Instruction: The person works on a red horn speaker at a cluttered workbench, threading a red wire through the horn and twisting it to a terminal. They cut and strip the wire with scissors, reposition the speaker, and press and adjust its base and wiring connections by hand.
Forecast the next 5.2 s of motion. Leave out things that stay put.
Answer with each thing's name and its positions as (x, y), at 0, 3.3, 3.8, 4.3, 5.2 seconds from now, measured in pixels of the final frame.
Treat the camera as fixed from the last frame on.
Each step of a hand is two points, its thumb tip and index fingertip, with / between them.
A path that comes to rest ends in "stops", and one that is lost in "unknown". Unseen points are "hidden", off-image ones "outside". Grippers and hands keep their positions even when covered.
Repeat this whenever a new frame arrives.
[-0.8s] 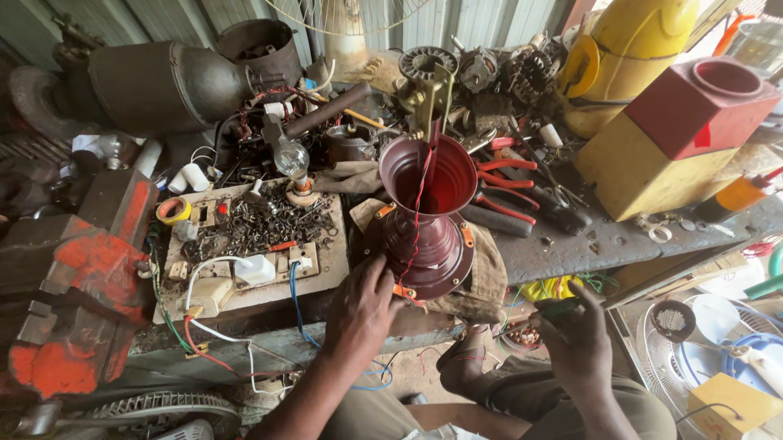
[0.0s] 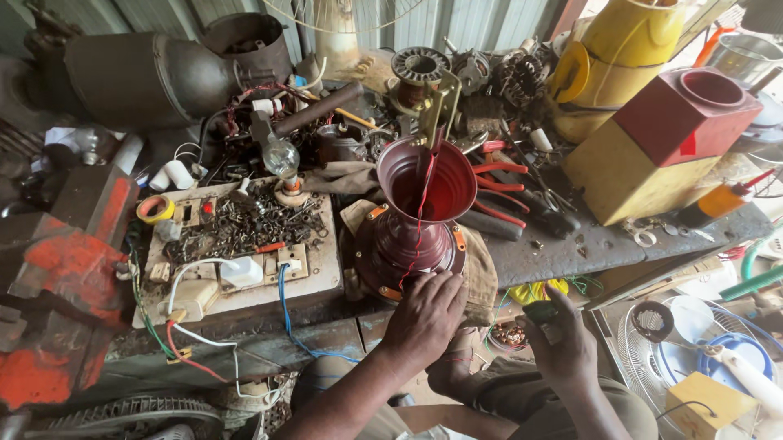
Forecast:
maroon horn speaker with metal bracket and red wire: (421, 214) (446, 226) stops
green-handled screwdriver: (542, 312) (489, 256) stops
right hand: (524, 323)/(551, 288) (478, 264)/(486, 238) (480, 262)/(488, 233) (477, 262)/(482, 234) (487, 266)/(478, 239)

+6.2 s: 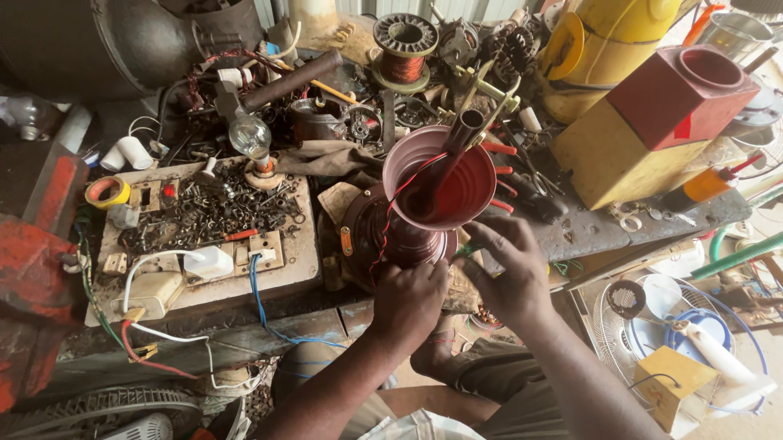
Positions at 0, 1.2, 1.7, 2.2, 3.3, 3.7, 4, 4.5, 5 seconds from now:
green-handled screwdriver: (466, 251) (471, 249) (468, 250) (470, 251) (471, 258) (471, 257) (471, 263) stops
right hand: (468, 255)/(472, 222) (467, 261)/(470, 225) (469, 254)/(472, 218) (473, 258)/(473, 221) (469, 266)/(474, 232) (470, 268)/(475, 232) (479, 274)/(475, 239) (480, 268)/(480, 237) (486, 278)/(483, 246)

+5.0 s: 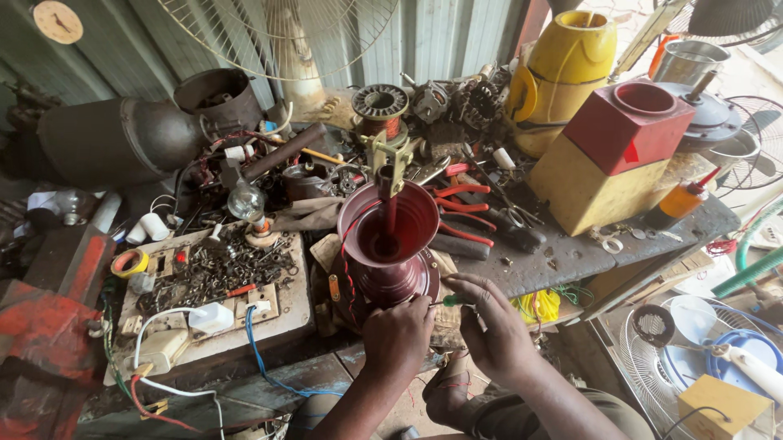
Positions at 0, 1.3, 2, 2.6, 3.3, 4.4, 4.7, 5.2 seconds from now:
green-handled screwdriver: (451, 301) (491, 352) (454, 383) (484, 346) (504, 283) stops
left hand: (434, 311)/(423, 312) (447, 322)/(439, 314) (432, 397)/(430, 392) (408, 369)/(408, 358) (337, 313)/(336, 303) (300, 304)/(298, 291) (302, 306)/(300, 291) (325, 317)/(321, 304)
right hand: (465, 313)/(455, 282) (483, 354)/(480, 334) (434, 393)/(438, 394) (478, 355)/(479, 346) (493, 277)/(507, 277) (493, 278)/(506, 271) (493, 276)/(507, 267) (492, 278)/(507, 264)

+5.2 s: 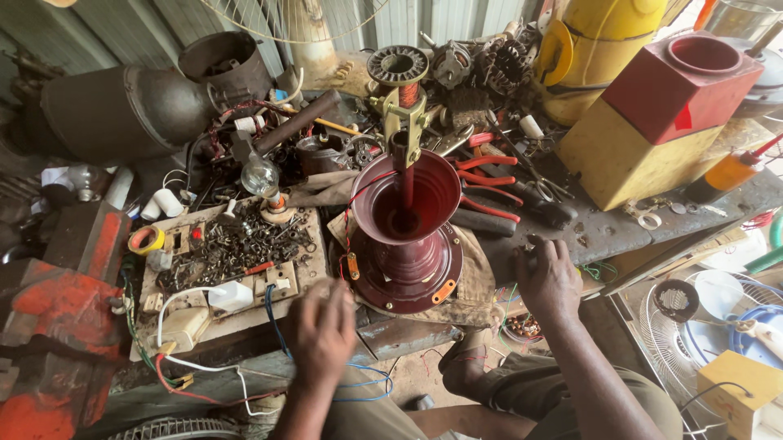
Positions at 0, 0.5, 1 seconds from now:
left hand: (347, 292)/(342, 280) (461, 305)/(460, 285) (441, 322)/(446, 303)

